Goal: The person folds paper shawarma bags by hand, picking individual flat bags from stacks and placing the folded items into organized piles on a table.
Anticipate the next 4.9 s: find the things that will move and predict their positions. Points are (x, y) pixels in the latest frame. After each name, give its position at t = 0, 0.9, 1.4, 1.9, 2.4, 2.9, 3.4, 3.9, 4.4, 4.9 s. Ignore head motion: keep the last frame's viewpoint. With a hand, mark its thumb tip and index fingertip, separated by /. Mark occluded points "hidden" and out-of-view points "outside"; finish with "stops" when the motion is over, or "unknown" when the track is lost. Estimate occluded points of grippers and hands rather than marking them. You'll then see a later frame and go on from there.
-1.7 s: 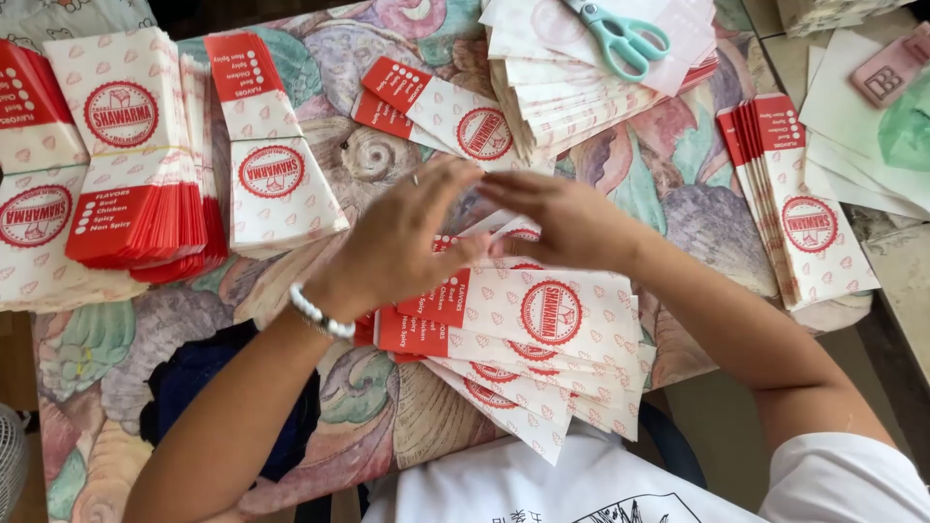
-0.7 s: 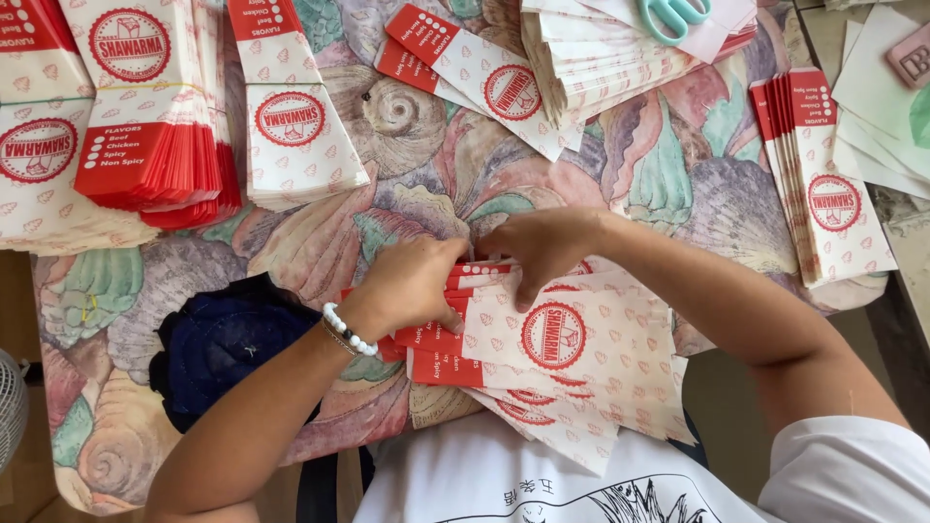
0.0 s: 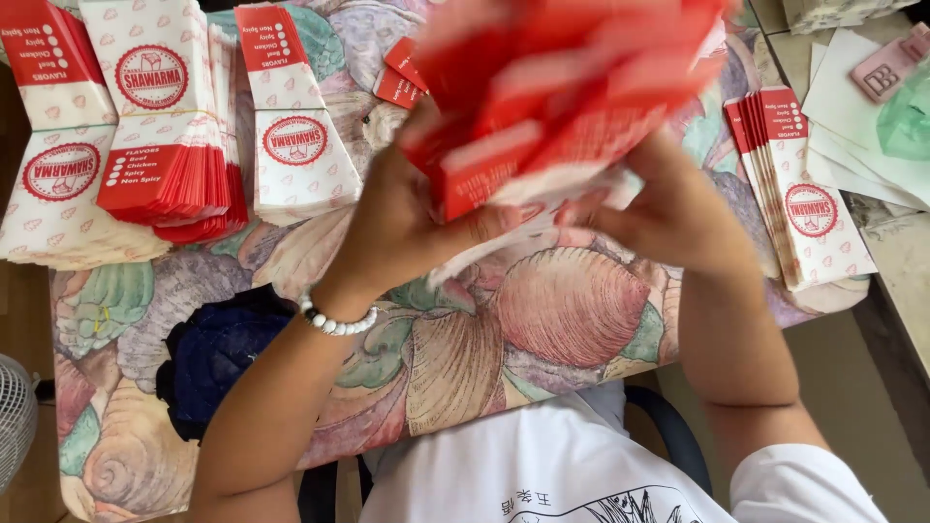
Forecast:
stack of red and white shawarma bags: (552, 116) (550, 163) (569, 165) (560, 171) (565, 163) (456, 211) (463, 255) (482, 243) (473, 245) (468, 246)
left hand: (519, 209)/(507, 114) (561, 256)/(544, 180) (575, 282)/(482, 106) (565, 234)/(485, 103) (550, 241)/(476, 139) (474, 268)/(456, 224) (475, 269)/(463, 242) (487, 264)/(477, 238) (480, 265)/(471, 234) (478, 267)/(470, 239)
right hand: (564, 219)/(574, 149) (558, 236)/(556, 189) (559, 255)/(584, 160) (541, 227)/(532, 181) (539, 227)/(537, 197) (527, 271)/(505, 208) (520, 233)/(515, 235) (531, 252)/(534, 211) (551, 226)/(563, 208) (542, 244)/(552, 199)

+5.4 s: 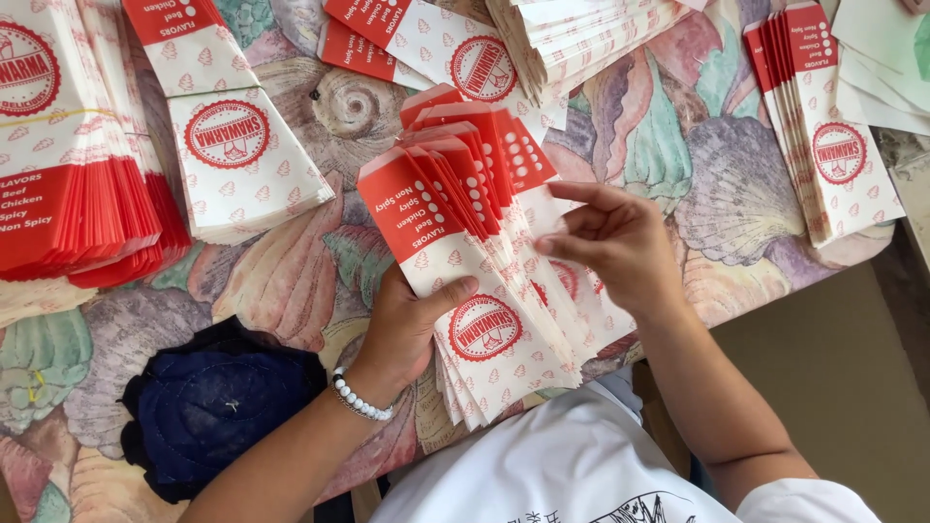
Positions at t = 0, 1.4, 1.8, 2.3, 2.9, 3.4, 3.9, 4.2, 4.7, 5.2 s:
right hand: (540, 256)/(550, 191) (584, 194)/(586, 194) (554, 247)/(557, 196) (547, 259)/(556, 206) (557, 260)/(563, 198) (551, 261)/(554, 195) (575, 254)/(586, 192) (590, 210)/(609, 154) (595, 205)/(597, 164) (576, 231)/(586, 183)

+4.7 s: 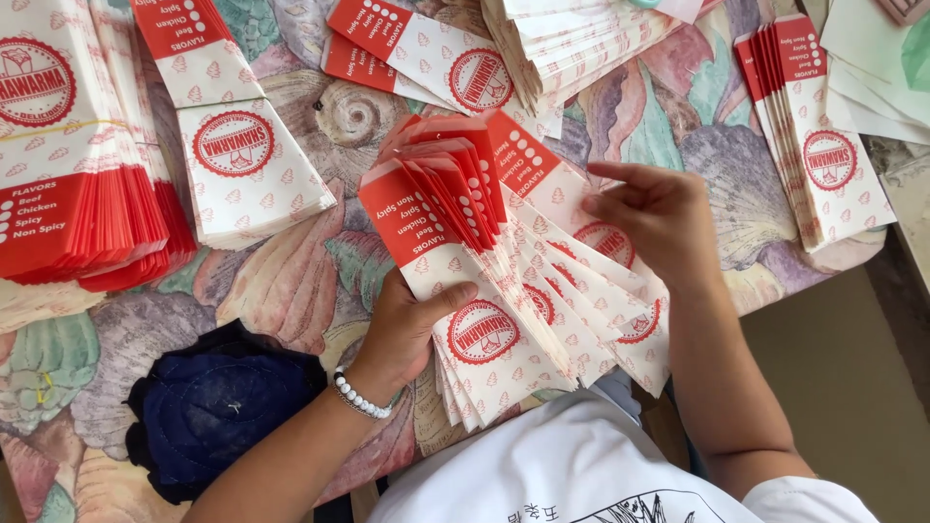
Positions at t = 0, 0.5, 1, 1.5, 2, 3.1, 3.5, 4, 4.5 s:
right hand: (588, 209)/(589, 170) (569, 234)/(578, 187) (553, 261)/(563, 204) (549, 276)/(551, 221) (573, 212)/(570, 169) (558, 266)/(570, 238) (588, 212)/(597, 201) (581, 211)/(586, 181) (553, 265)/(556, 215)

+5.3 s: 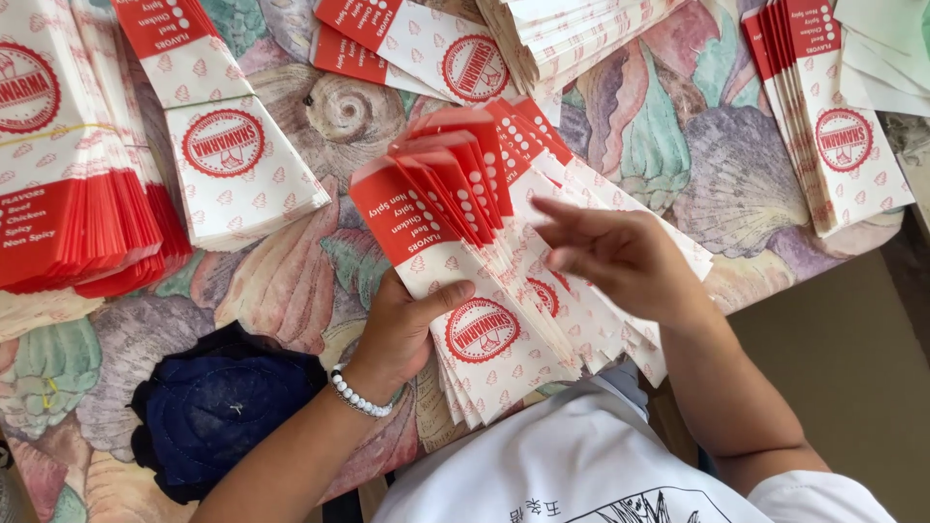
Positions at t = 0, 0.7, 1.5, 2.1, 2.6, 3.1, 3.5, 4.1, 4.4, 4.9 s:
right hand: (540, 263)/(532, 210) (569, 205)/(563, 171) (554, 262)/(550, 201) (560, 213)/(579, 144) (580, 221)/(595, 174) (553, 237)/(556, 225) (566, 181)/(569, 162) (550, 253)/(556, 174) (571, 204)/(610, 131) (564, 250)/(581, 184)

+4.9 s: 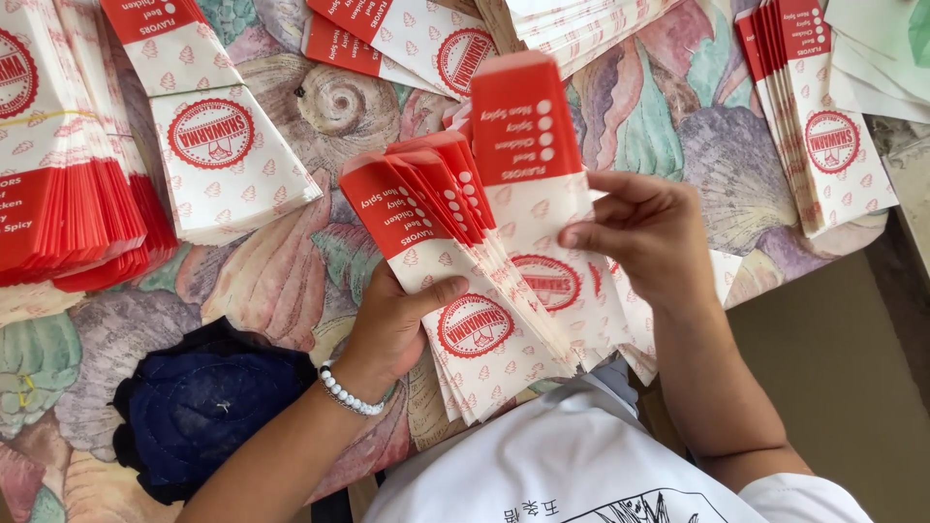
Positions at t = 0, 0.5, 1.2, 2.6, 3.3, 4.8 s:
right hand: (560, 245)/(577, 178) (583, 181)/(605, 129) (528, 274)/(531, 203) (550, 236)/(567, 142) (587, 210)/(617, 131) (592, 207)/(609, 140)

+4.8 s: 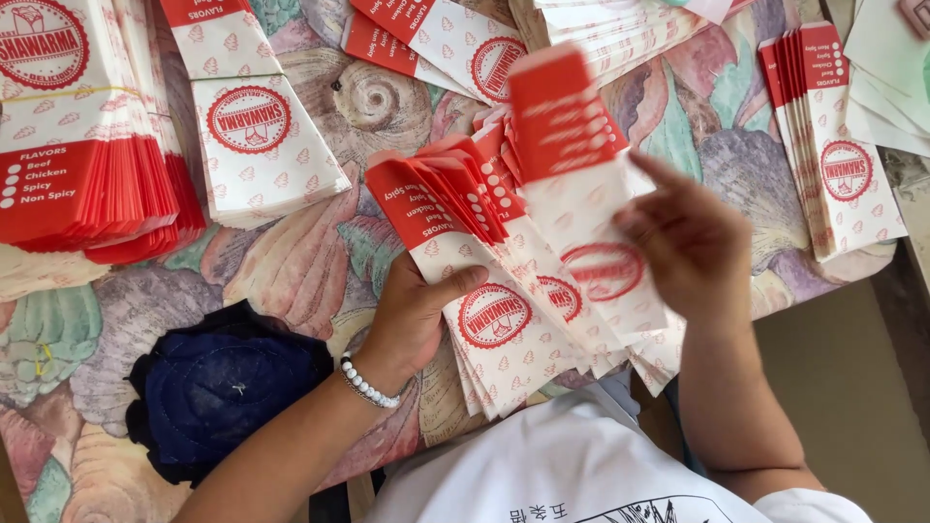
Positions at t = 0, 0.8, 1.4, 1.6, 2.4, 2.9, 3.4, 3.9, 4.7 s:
red and white shawarma bag: (584, 200) (561, 200) (561, 200) hidden hidden hidden hidden hidden hidden
red and white shawarma bag: hidden hidden hidden hidden (591, 215) (589, 176) (589, 176) (589, 176) hidden
red and white shawarma bag: hidden hidden hidden hidden hidden (575, 254) (671, 200) stops
right hand: (617, 215)/(638, 152) (549, 288)/(560, 205) (531, 282)/(536, 205) (614, 231)/(647, 142) (621, 185)/(663, 116) (545, 279)/(577, 184) (535, 281)/(547, 206) (562, 270)/(589, 173) (582, 257)/(615, 167)

